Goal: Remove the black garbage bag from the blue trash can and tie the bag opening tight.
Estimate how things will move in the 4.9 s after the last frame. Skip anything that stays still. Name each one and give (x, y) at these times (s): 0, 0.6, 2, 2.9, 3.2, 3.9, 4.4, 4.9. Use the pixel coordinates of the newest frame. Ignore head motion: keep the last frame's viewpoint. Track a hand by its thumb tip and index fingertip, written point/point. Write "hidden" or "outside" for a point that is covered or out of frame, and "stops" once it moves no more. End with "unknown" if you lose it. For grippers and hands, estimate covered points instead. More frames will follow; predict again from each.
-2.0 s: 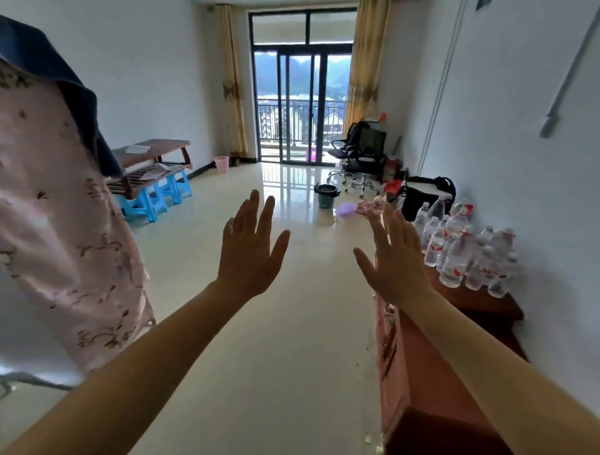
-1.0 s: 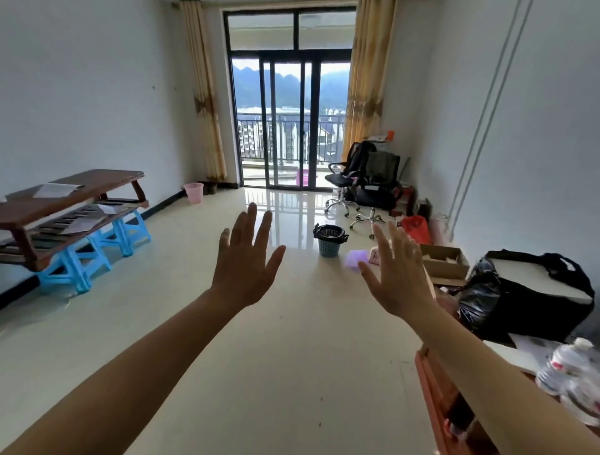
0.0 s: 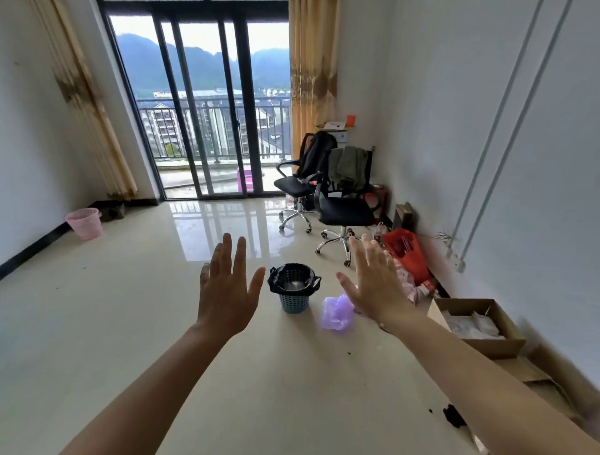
black garbage bag: (293, 280) (293, 280) (293, 278) (297, 262) (297, 263) (298, 267) stops
left hand: (261, 270)/(241, 241) (287, 198)/(278, 184) (280, 271)/(272, 279) (287, 248)/(285, 254) (288, 238)/(287, 242) (288, 268)/(281, 256) (292, 265)/(283, 261) (297, 261)/(280, 256)
right hand: (340, 272)/(353, 238) (328, 206)/(340, 190) (305, 278)/(317, 287) (311, 255)/(313, 259) (312, 248)/(315, 250) (307, 267)/(319, 263) (305, 263)/(318, 260) (305, 259)/(306, 261)

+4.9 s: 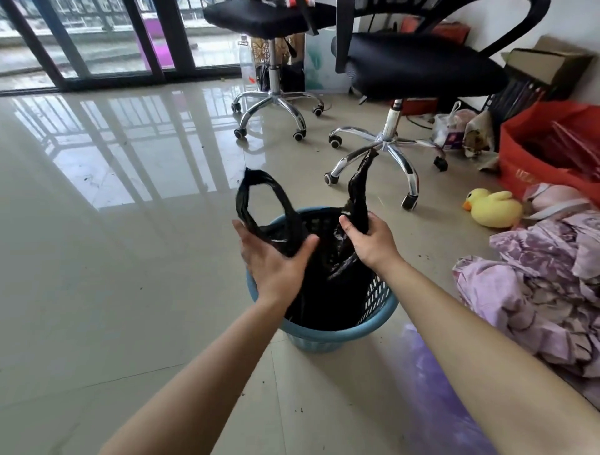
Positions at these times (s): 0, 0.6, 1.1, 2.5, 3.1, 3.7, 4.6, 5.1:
black garbage bag: (322, 272) (250, 164) (122, 304) (191, 358) (186, 394) (189, 396) (185, 407) (174, 414)
left hand: (316, 236)/(240, 220) outside/(70, 8) (42, 238)/(60, 246) (69, 303)/(92, 301) (157, 344)/(110, 348) (158, 333)/(131, 336) (158, 321)/(196, 331) (157, 327)/(173, 323)
right hand: (340, 218)/(346, 226) outside (129, 239)/(143, 241) (225, 282)/(223, 287) (183, 333)/(199, 357) (206, 325)/(209, 347) (225, 269)/(214, 288) (208, 282)/(224, 308)

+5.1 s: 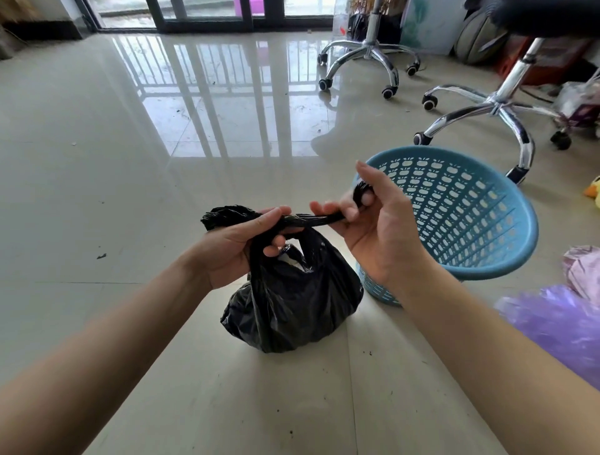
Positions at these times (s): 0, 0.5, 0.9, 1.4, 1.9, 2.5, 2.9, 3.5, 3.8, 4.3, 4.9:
black garbage bag: (292, 296) (259, 280) (270, 292) (298, 294) (293, 289) (293, 292) (293, 292) (281, 283) (278, 298) (279, 289) (251, 272)
left hand: (278, 216)/(294, 215) (269, 230)/(263, 223) (272, 237)/(262, 220) (267, 235)/(270, 228) (273, 215)/(246, 212) (272, 221)/(245, 216) (271, 215)/(238, 217) (199, 229)/(185, 236) (249, 248)/(250, 262) (239, 223)/(252, 235) (181, 247)/(194, 253)
right hand: (354, 167)/(366, 197) (312, 216)/(315, 224) (294, 263)/(291, 210) (311, 252)/(304, 245) (295, 254)/(287, 266) (308, 228)/(316, 228) (296, 219)/(294, 225) (344, 212)/(351, 210) (308, 256)/(313, 237) (295, 238)/(304, 251) (298, 215)/(285, 239)

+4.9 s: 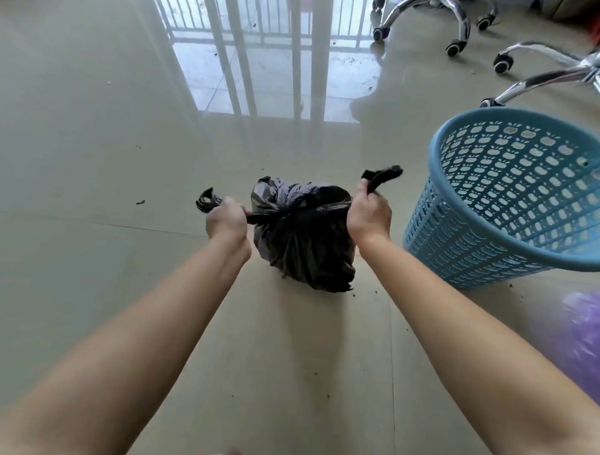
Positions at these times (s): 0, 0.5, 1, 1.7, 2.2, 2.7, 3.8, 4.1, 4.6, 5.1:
black garbage bag: (305, 235) (301, 237) (303, 251) (308, 240) (328, 255) (316, 260) (322, 269) (319, 262) (315, 263) (313, 266)
left hand: (232, 201)/(247, 208) (234, 163)/(248, 185) (261, 204)/(270, 225) (254, 148)/(269, 181) (296, 183)/(300, 177) (263, 165)/(266, 180) (328, 185)/(330, 221) (275, 161)/(327, 188) (281, 208)/(288, 200) (298, 196)/(311, 206)
right hand: (363, 177)/(343, 203) (349, 153)/(333, 170) (302, 218)/(314, 216) (341, 170)/(335, 174) (344, 189)/(333, 188) (323, 209)/(322, 205) (329, 146)/(318, 154) (357, 157)/(346, 173) (320, 216)/(315, 215) (313, 226)/(311, 218)

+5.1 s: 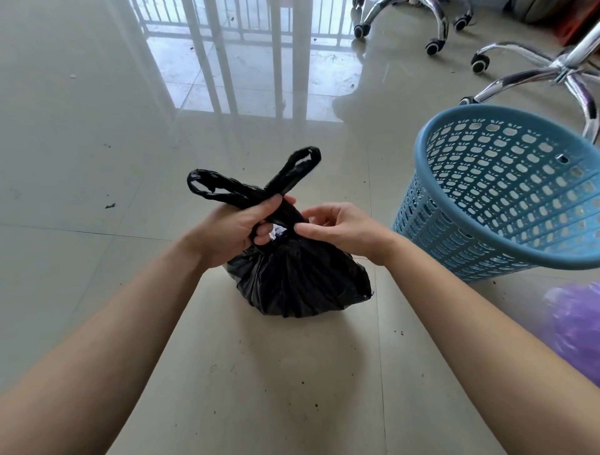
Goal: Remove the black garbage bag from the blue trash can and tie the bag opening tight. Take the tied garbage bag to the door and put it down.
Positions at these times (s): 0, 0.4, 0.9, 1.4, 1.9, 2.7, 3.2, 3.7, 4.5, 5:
black garbage bag: (298, 270) (304, 270) (292, 259) (303, 257) (301, 262) (295, 264) (298, 270) (304, 271) (315, 203) hidden
left hand: (280, 197)/(294, 207) (288, 193)/(307, 205) (289, 200)/(292, 212) (299, 226)/(272, 225) (283, 211)/(277, 203) (286, 208)/(279, 194) (290, 214)/(287, 204) (278, 236)/(274, 238) (275, 189)/(277, 189) unknown
right hand: (296, 228)/(294, 219) (325, 146)/(315, 163) (351, 174)/(343, 192) (312, 230)/(299, 196) (305, 237)/(307, 233) (308, 243)/(306, 238) (309, 214)/(307, 215) (334, 250)/(335, 243) (350, 179)/(350, 174) unknown

